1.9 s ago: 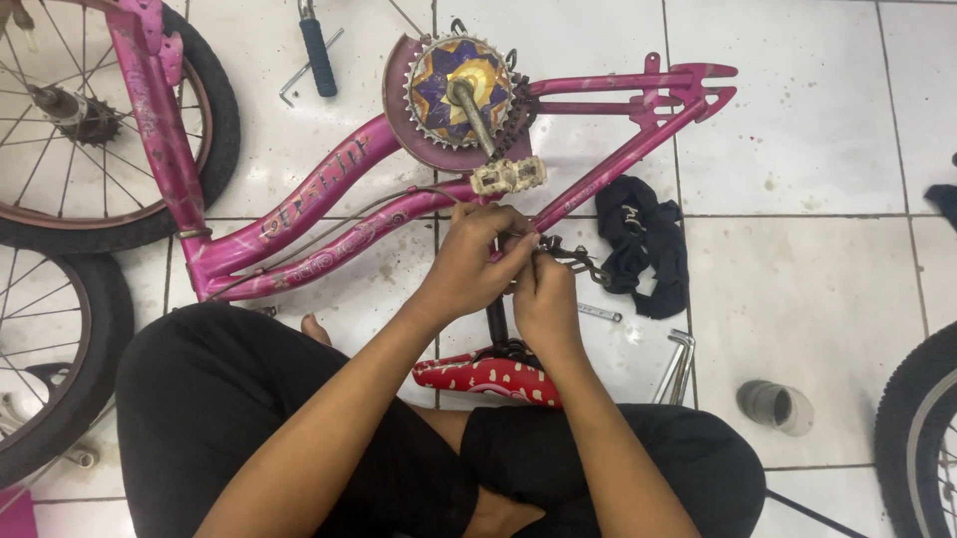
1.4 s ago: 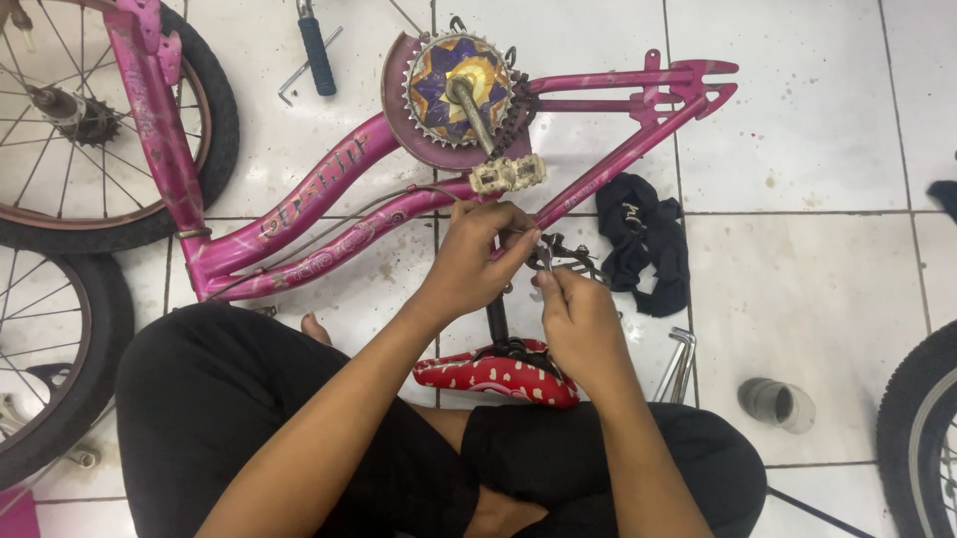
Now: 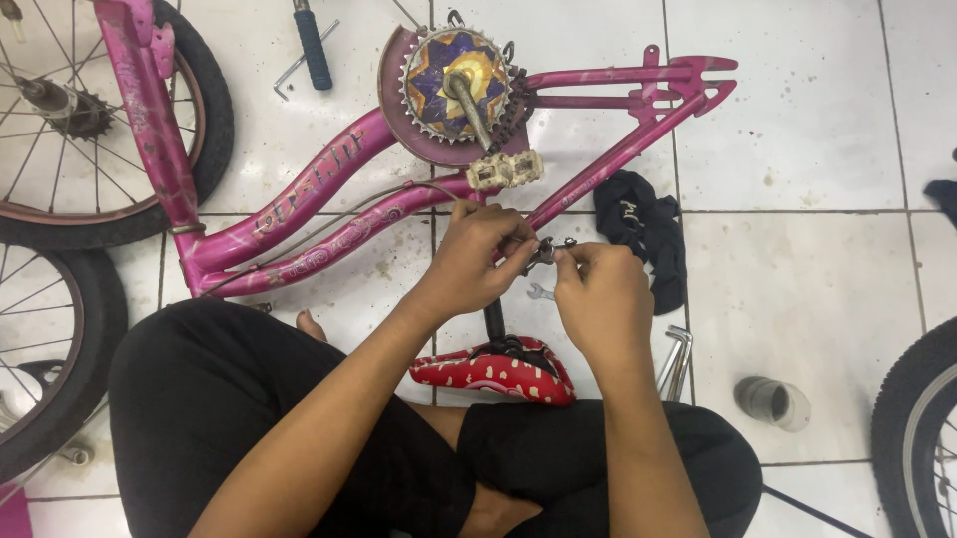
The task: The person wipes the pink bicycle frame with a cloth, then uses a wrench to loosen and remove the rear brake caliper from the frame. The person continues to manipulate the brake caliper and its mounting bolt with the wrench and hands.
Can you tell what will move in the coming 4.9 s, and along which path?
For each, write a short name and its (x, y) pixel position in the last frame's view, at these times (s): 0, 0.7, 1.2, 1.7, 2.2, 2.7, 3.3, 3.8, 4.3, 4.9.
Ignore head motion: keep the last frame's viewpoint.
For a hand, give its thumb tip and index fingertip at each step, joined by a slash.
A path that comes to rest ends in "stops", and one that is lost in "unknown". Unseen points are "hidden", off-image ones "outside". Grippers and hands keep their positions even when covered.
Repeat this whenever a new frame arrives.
metal brake caliper: (553, 248) (549, 247) (551, 251) (553, 250) (564, 239) (565, 244) (548, 251) (547, 247) (553, 220) (548, 228)
small steel wrench: (568, 259) (565, 255) (547, 272) (538, 274) (543, 266) (534, 267) (631, 285) (597, 242) (585, 206) (581, 209)
left hand: (537, 243)/(533, 247) (523, 244)/(526, 245) (520, 244)/(519, 248) (515, 248)/(510, 270) (522, 244)/(514, 270) (521, 240)/(505, 267) (521, 212)/(523, 245) (524, 233)/(535, 245) (535, 246)/(545, 230) (528, 219)/(543, 225)
right hand: (572, 261)/(572, 264) (573, 250)/(564, 248) (553, 282)/(546, 287) (540, 289)/(536, 289) (536, 278)/(535, 287) (526, 274)/(526, 288) (611, 301)/(597, 321) (549, 254)/(566, 233) (563, 211)/(558, 205) (567, 208)/(552, 230)

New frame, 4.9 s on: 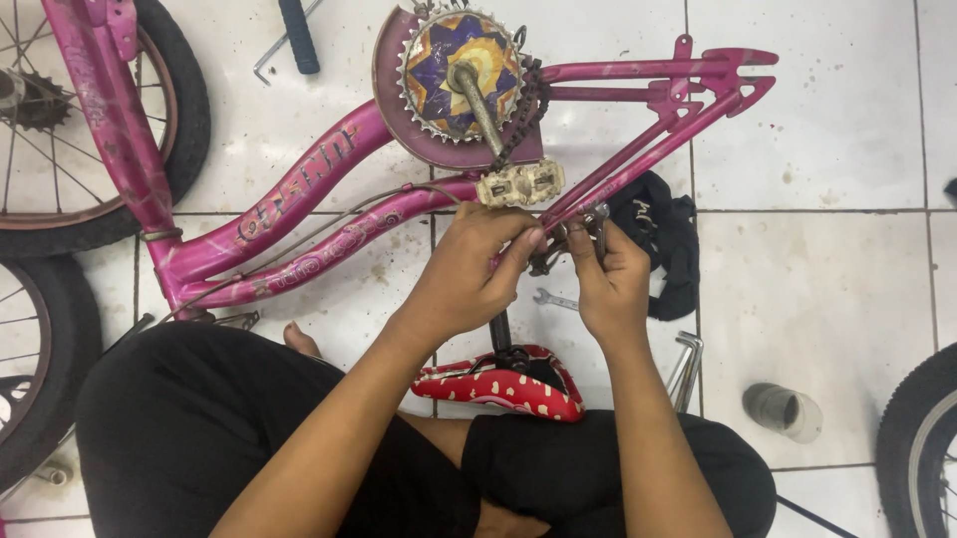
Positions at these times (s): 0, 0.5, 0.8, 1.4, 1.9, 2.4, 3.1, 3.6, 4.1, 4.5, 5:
metal brake caliper: (556, 242) (569, 246) (574, 255) (593, 246) (591, 261) (610, 264) (616, 242) (620, 238) (627, 244) (611, 263) (623, 253)
small steel wrench: (600, 232) (624, 253) (637, 273) (687, 272) (680, 284) (647, 301) stops
silver combination wrench: (559, 300) (559, 300) (559, 300) (559, 300) (559, 300) (559, 300) (561, 305) (730, 349) (723, 269) (737, 285) (757, 308)
left hand: (536, 235)/(551, 241) (530, 235)/(542, 251) (565, 263)/(571, 238) (566, 269)/(580, 252) (568, 260)/(575, 259) (565, 266)/(577, 263) (550, 253)/(559, 247) (560, 264)/(573, 262) (570, 268)/(586, 273) (574, 263)/(588, 235) (595, 268)/(565, 287)
right hand: (576, 220)/(559, 243) (585, 230)/(578, 249) (583, 248)/(575, 259) (574, 282)/(583, 273) (577, 292)/(584, 275) (628, 299)/(628, 290) (585, 311)/(576, 305) (692, 351)/(721, 347) (683, 262)/(673, 264) (682, 266)/(671, 274) (670, 275)/(675, 282)

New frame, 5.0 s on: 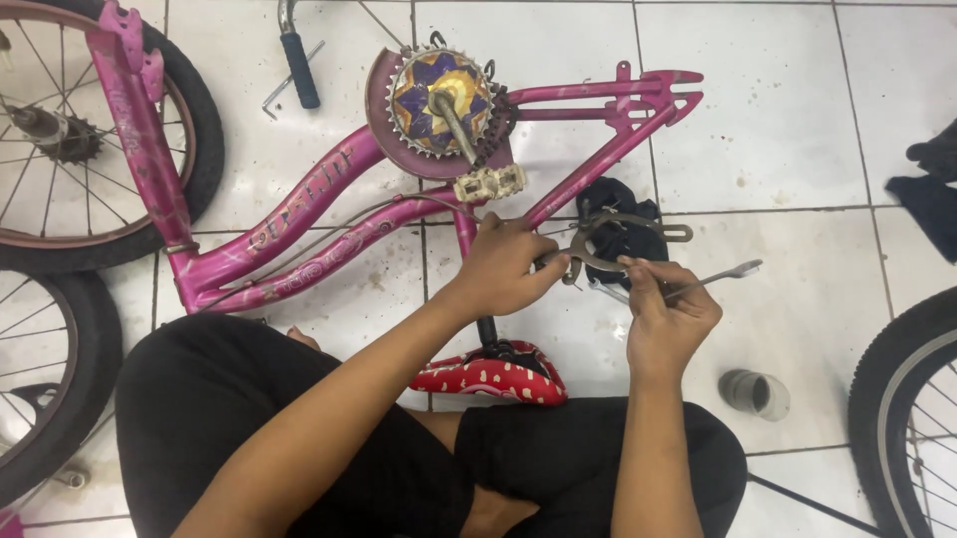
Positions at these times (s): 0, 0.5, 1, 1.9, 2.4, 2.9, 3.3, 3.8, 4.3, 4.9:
metal brake caliper: (592, 244) (597, 225) (596, 219) (594, 206) (593, 213) (594, 243) (590, 222) (582, 195) (572, 189) (565, 182)
silver combination wrench: (706, 282) (646, 281) (618, 299) (604, 292) (596, 290) (607, 290) (643, 295) (583, 288) (571, 295) (559, 287)
left hand: (568, 257)/(545, 278) (572, 239)/(572, 266) (572, 228)/(581, 254) (572, 224)/(579, 244) (570, 230)/(566, 256) (570, 251)/(556, 274) (568, 240)/(559, 263) (568, 224)/(570, 252) (559, 220)/(560, 250) (558, 220)/(560, 247)
right hand: (634, 261)/(639, 267) (664, 281)/(661, 284) (626, 295)/(635, 303) (596, 297)/(617, 304) (592, 292)/(613, 294) (612, 293)/(618, 286) (631, 309)/(647, 299) (574, 303)/(582, 305) (561, 296)/(567, 307) (545, 288)/(558, 299)

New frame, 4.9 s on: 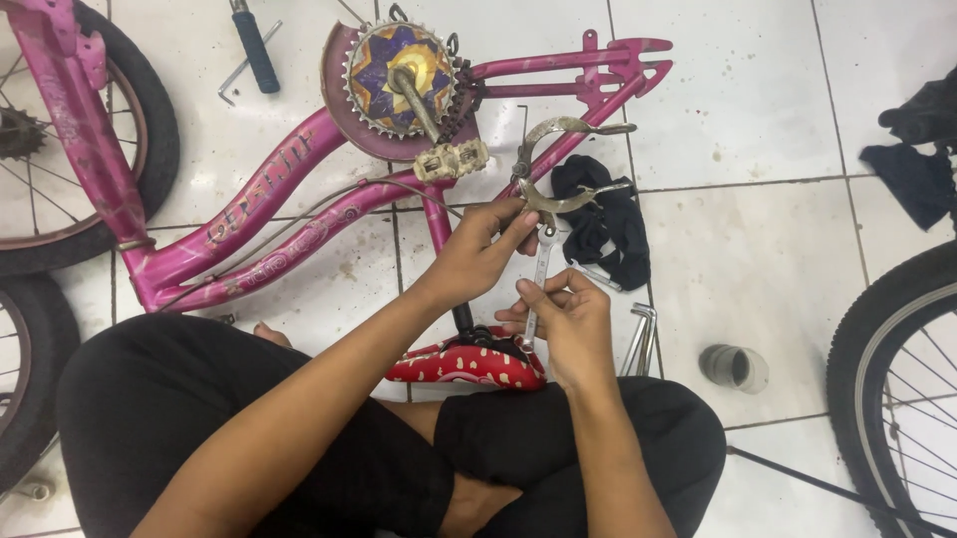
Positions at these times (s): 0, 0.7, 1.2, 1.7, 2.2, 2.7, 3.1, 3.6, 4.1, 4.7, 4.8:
metal brake caliper: (541, 173) (545, 169) (556, 185) (536, 162) (533, 166) (562, 196) (538, 164) (541, 170) (540, 171) (555, 193) (559, 206)
silver combination wrench: (538, 284) (552, 271) (584, 280) (542, 279) (538, 277) (583, 274) (559, 291) (532, 282) (532, 276) (591, 265) (591, 264)
left hand: (535, 213)/(539, 241) (534, 205)/(529, 239) (538, 215)/(539, 241) (538, 206)/(547, 222) (540, 211)/(549, 226) (542, 227)/(544, 247) (545, 209)/(554, 223) (543, 214)/(543, 238) (546, 219)/(544, 239) (547, 230)/(547, 246) (545, 235)/(544, 247)
right hand: (526, 284)/(539, 294) (545, 276)/(545, 284) (588, 289)/(574, 297) (539, 280)/(527, 287) (542, 272)/(526, 280) (595, 273)/(590, 277) (555, 285)/(550, 285) (532, 275)/(528, 276) (530, 269)/(521, 270) (596, 267)/(595, 256) (597, 264)/(598, 259)

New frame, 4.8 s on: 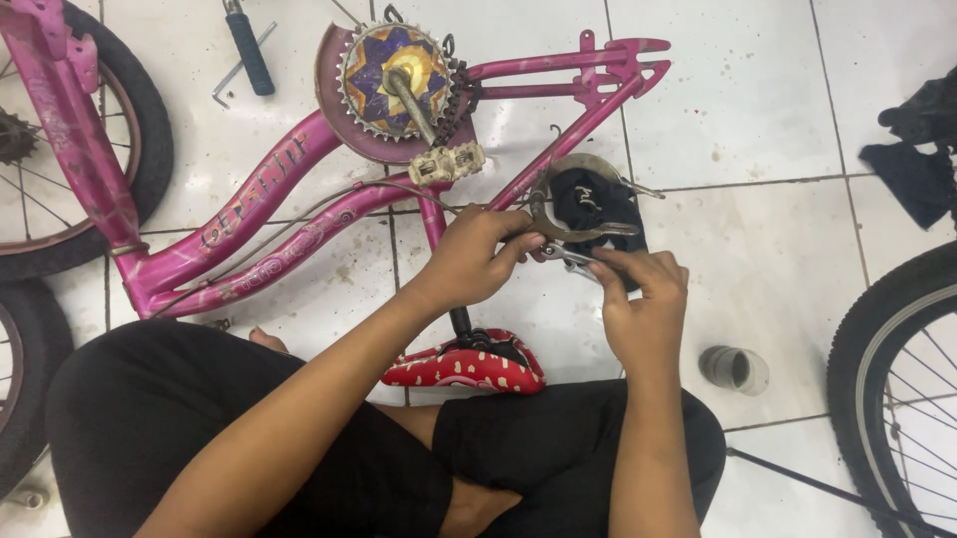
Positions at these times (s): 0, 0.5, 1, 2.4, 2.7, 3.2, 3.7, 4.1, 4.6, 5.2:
silver combination wrench: (586, 262) (607, 291) (560, 276) (562, 291) (561, 288) (564, 285) stops
right hand: (592, 261)/(592, 257) (559, 265)/(580, 258) (541, 253)/(545, 246) (546, 255)/(552, 241) (543, 255)/(538, 248) (542, 254)/(555, 241) (545, 254)/(551, 247) stops

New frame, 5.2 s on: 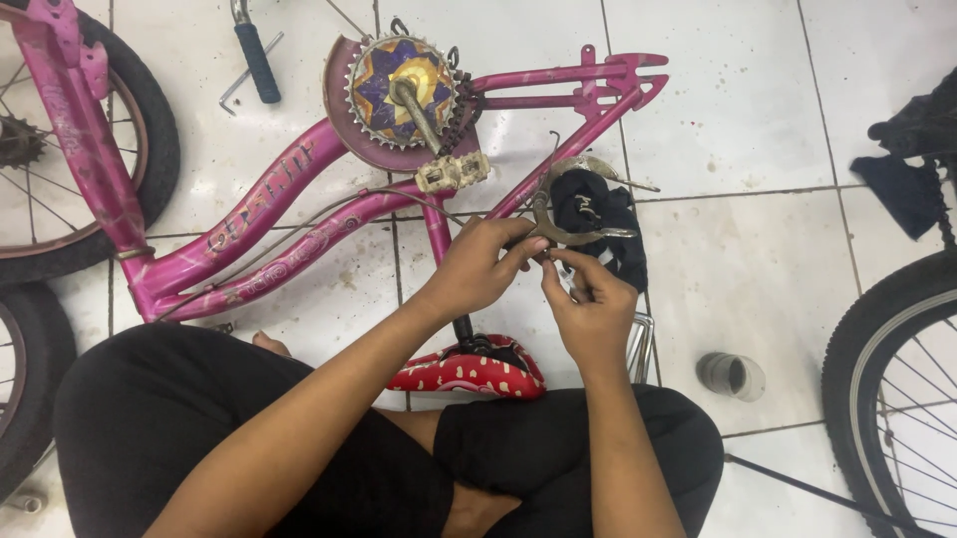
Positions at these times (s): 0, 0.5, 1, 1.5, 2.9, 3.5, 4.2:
metal brake caliper: (556, 206) (557, 206) (557, 206) (558, 210) (556, 211) (568, 223) (588, 233)
silver combination wrench: (573, 291) (566, 291) (575, 288) (576, 290) (639, 280) (608, 272) (632, 286)
left hand: (544, 240)/(545, 252) (542, 239)/(544, 251) (541, 240)/(544, 252) (542, 242)/(544, 252) (541, 241)/(541, 248) (524, 245)/(531, 251) (501, 238)/(522, 240)
right hand: (549, 268)/(552, 258) (542, 268)/(554, 252) (547, 266)/(559, 267) (548, 268)/(558, 262) (637, 241)/(630, 276) (578, 232)/(594, 280) (605, 246)/(625, 293)

